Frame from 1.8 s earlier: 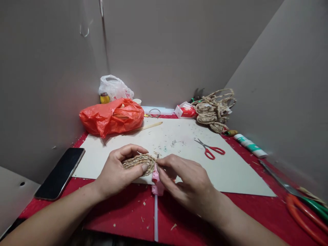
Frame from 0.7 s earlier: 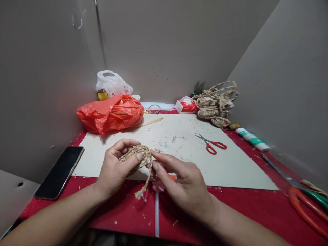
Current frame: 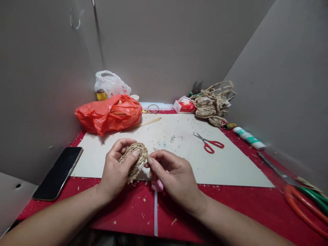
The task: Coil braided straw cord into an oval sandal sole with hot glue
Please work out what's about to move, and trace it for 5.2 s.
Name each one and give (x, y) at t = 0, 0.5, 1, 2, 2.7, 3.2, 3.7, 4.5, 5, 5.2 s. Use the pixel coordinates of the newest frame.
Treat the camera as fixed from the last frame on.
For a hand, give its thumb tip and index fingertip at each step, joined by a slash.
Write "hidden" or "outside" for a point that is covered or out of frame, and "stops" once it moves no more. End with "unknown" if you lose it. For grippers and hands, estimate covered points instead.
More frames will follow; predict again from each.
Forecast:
coiled straw sandal sole: (135, 157) (136, 160) (138, 159) (136, 152) (138, 153) (141, 149) (135, 154) (128, 147) (129, 148) (130, 151)
pink hot glue gun: (157, 184) (157, 184) (157, 184) (157, 184) (157, 184) (157, 184) (157, 184) (161, 178) (235, 146) (227, 144)
left hand: (139, 151)/(135, 145) (138, 154)/(134, 146) (135, 153)/(137, 139) (135, 155)/(126, 130) (132, 142)/(138, 144) (140, 150)/(144, 148) (141, 152)/(141, 150) (136, 146)/(133, 144) (135, 146)/(134, 146) (134, 144)/(134, 145)
right hand: (149, 160)/(148, 163) (155, 167)/(147, 164) (149, 162)/(148, 156) (144, 166)/(144, 151) (150, 163)/(144, 147) (152, 159)/(148, 143) (148, 164)/(144, 150) (168, 187)/(169, 178) (227, 152)/(213, 149) (212, 146)/(194, 155)

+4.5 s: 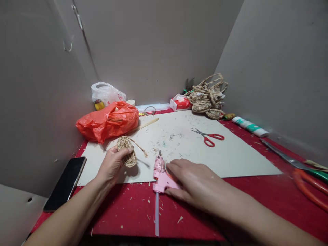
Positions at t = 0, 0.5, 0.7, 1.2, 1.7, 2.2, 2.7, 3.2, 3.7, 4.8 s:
coiled straw sandal sole: (127, 151) (128, 152) (129, 155) (126, 155) (128, 159) stops
pink hot glue gun: (162, 178) (220, 138) (209, 137) (167, 151) (163, 155) (164, 155) (164, 154) (164, 155) (165, 156) (165, 161)
left hand: (134, 149)/(131, 148) (133, 149)/(132, 150) (132, 147)/(132, 149) (126, 144)/(128, 146) (128, 148)/(131, 150) stops
right hand: (170, 187)/(171, 177) (217, 144)/(205, 143) (200, 140)/(186, 151) (154, 153)/(159, 169) (151, 160)/(146, 158) (150, 159)/(144, 154) (150, 157)/(145, 155) (151, 158)/(145, 159) (151, 161)/(145, 159) (150, 166)/(143, 163)

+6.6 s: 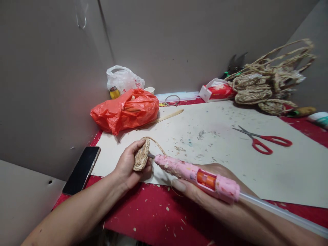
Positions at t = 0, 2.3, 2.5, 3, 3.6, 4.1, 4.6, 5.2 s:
coiled straw sandal sole: (142, 155) (138, 152) (139, 154) (152, 166) (157, 168) stops
pink hot glue gun: (201, 179) hidden (199, 141) (199, 149) stops
left hand: (144, 142)/(146, 147) (141, 140)/(139, 144) (145, 143)/(141, 147) (162, 159)/(156, 162) (165, 160)/(164, 162) (164, 157)/(163, 163) (164, 156)/(163, 163) (161, 155)/(160, 160)

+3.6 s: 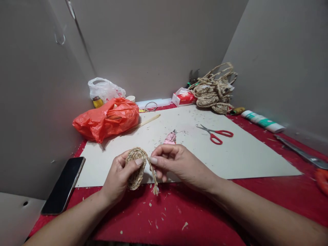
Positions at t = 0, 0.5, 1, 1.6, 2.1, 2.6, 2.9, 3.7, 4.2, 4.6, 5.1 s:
coiled straw sandal sole: (136, 167) (138, 169) (138, 169) (137, 169) (138, 168) (133, 165) (135, 166) (131, 159) (135, 154) stops
left hand: (143, 159)/(143, 162) (142, 158)/(142, 163) (142, 157)/(142, 163) (140, 156)/(140, 161) (141, 157)/(141, 160) (137, 153)/(137, 156) (137, 153)/(138, 158) (130, 146)/(132, 146) (144, 157)/(145, 163) (145, 158)/(144, 164) (146, 157)/(147, 157)
right hand: (148, 161)/(153, 164) (146, 162)/(151, 165) (146, 165)/(149, 167) (144, 165)/(147, 168) (143, 167)/(149, 168) (144, 171)/(141, 170) (143, 173)/(139, 175) (145, 168)/(146, 170) (149, 161)/(152, 159) (151, 163)/(149, 167) (148, 170)/(150, 168)

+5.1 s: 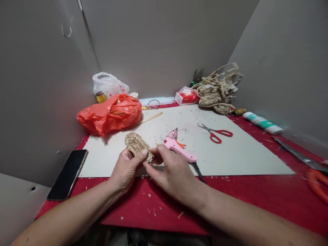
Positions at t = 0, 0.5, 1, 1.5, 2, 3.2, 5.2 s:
coiled straw sandal sole: (139, 148) (142, 142) (134, 143) (136, 146) (138, 148) (122, 137) (123, 141)
pink hot glue gun: (174, 145) (174, 145) (174, 145) (174, 145) (174, 145) (171, 138) (169, 165)
left hand: (149, 150)/(150, 150) (148, 152)/(150, 144) (139, 153)/(137, 135) (140, 157)/(142, 141) (147, 164)/(144, 144) (125, 136)/(125, 130) (127, 138)/(128, 134)
right hand: (150, 163)/(152, 160) (154, 157)/(154, 149) (157, 157)/(151, 143) (148, 175)/(151, 166) (149, 170)/(158, 172) (172, 141)/(182, 148) (152, 166)/(160, 174)

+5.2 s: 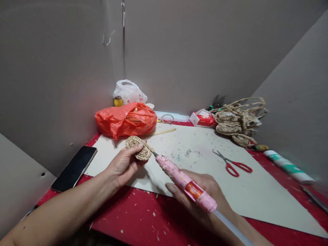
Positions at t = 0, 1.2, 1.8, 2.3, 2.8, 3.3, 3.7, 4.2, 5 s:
coiled straw sandal sole: (138, 148) (142, 150) (153, 160) (152, 161) (153, 162) (152, 161) (144, 154) (141, 151) (172, 167)
pink hot glue gun: (187, 186) (177, 167) (182, 161) (182, 161) (182, 161) (182, 161) (182, 161) (182, 161) hidden
left hand: (143, 146)/(144, 143) (150, 149)/(147, 149) (163, 167)/(162, 164) (164, 166)/(161, 165) (165, 168)/(163, 168) (164, 165)/(161, 167) (157, 157)/(153, 158) (149, 153)/(148, 152) (170, 180)/(170, 173)
right hand: (168, 182)/(172, 192) (181, 167)/(186, 170) (171, 171)/(172, 174) (170, 176)/(168, 181) (170, 176)/(169, 182) (175, 183)/(165, 176) (160, 196)/(161, 163) (169, 196)/(166, 208) (176, 161)/(161, 152)

